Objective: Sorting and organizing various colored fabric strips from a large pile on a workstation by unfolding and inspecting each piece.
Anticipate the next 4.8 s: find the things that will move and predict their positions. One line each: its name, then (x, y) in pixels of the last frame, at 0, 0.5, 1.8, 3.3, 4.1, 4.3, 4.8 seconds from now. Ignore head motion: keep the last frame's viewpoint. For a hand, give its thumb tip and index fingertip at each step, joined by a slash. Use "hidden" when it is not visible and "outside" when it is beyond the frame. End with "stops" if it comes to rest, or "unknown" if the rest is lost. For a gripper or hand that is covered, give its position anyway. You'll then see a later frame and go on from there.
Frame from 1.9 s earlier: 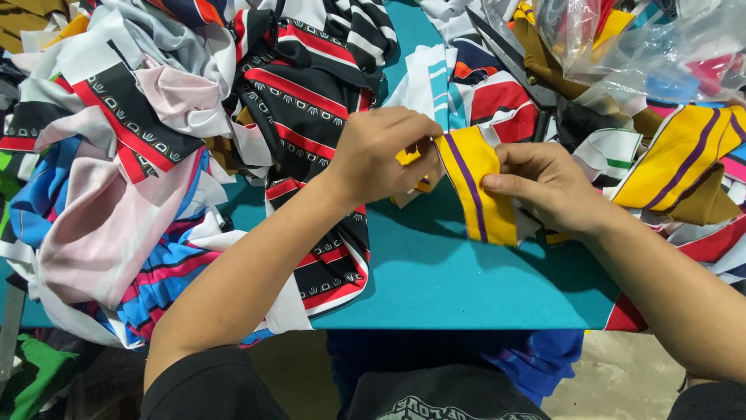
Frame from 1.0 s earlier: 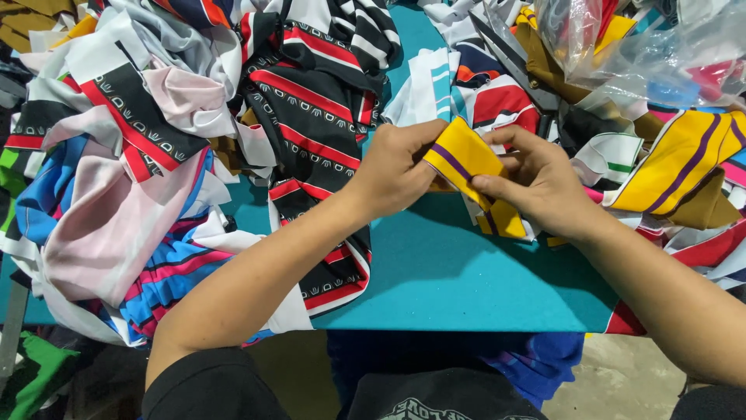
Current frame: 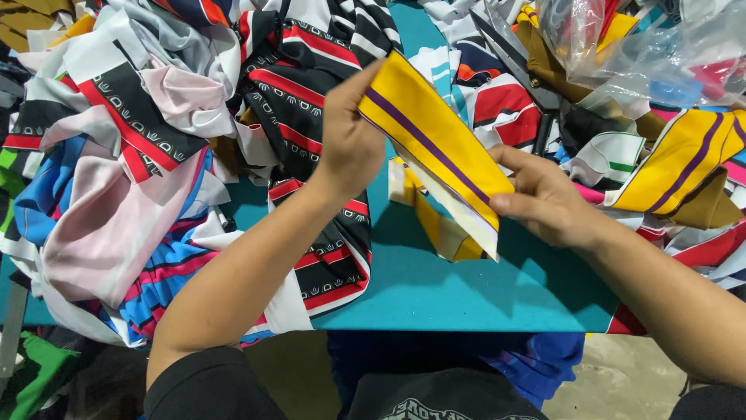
yellow fabric strip with purple stripe: (436, 142) (407, 100) (417, 159) (415, 111) (473, 181) (464, 194) (449, 197)
left hand: (387, 93)/(400, 62) (324, 34)/(334, 13) (385, 139)/(379, 156) (337, 63)/(336, 77) (471, 186)/(467, 190) (471, 190)/(478, 190) (467, 186)/(471, 194)
right hand: (499, 202)/(466, 166) (510, 190)/(478, 166) (498, 189)/(484, 171) (539, 150)/(511, 144) (513, 176)/(487, 174) (500, 186)/(480, 185) (502, 183)/(486, 174)

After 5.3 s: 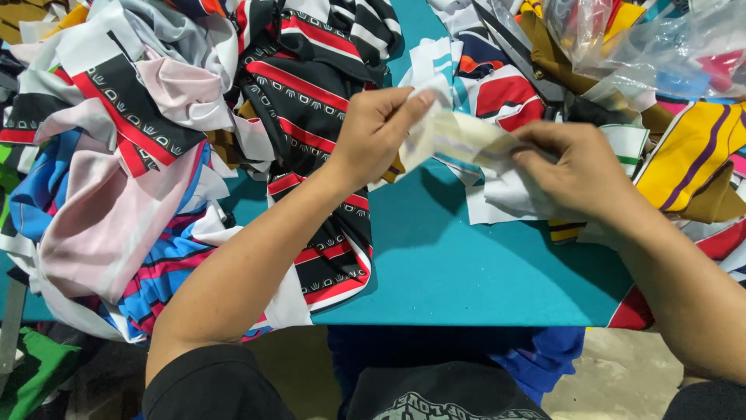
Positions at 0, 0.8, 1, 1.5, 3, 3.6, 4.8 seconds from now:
yellow fabric strip with purple stripe: (443, 134) (448, 140) (443, 135) (448, 139) (457, 153) (416, 123) (481, 210)
left hand: (429, 102)/(417, 136) (480, 195)/(487, 176) (486, 192)/(488, 181) (473, 160)/(468, 147) (473, 169)/(469, 155) (355, 118)/(356, 117) (336, 206)/(337, 215)
right hand: (518, 154)/(498, 143) (501, 176)/(488, 147) (495, 184)/(481, 170) (492, 166)/(487, 154) (523, 144)/(508, 137) (598, 95)/(585, 92) unknown

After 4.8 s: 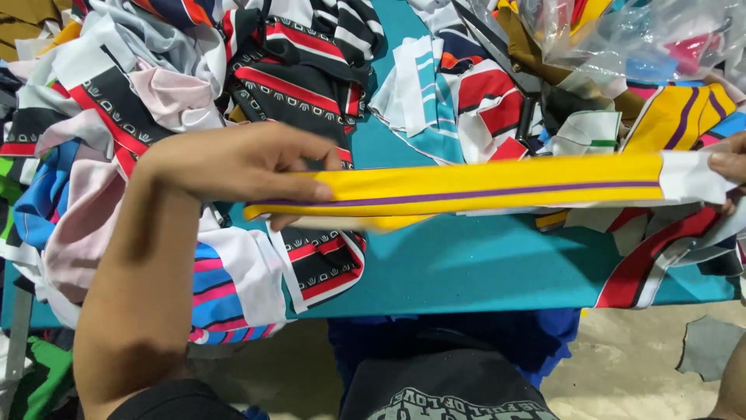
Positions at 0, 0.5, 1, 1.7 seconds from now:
yellow fabric strip with purple stripe: (466, 189) (450, 164) (461, 144) (435, 151)
left hand: (327, 192)/(330, 202) (228, 178)/(248, 180) (279, 141)/(271, 137) (268, 147)/(260, 112)

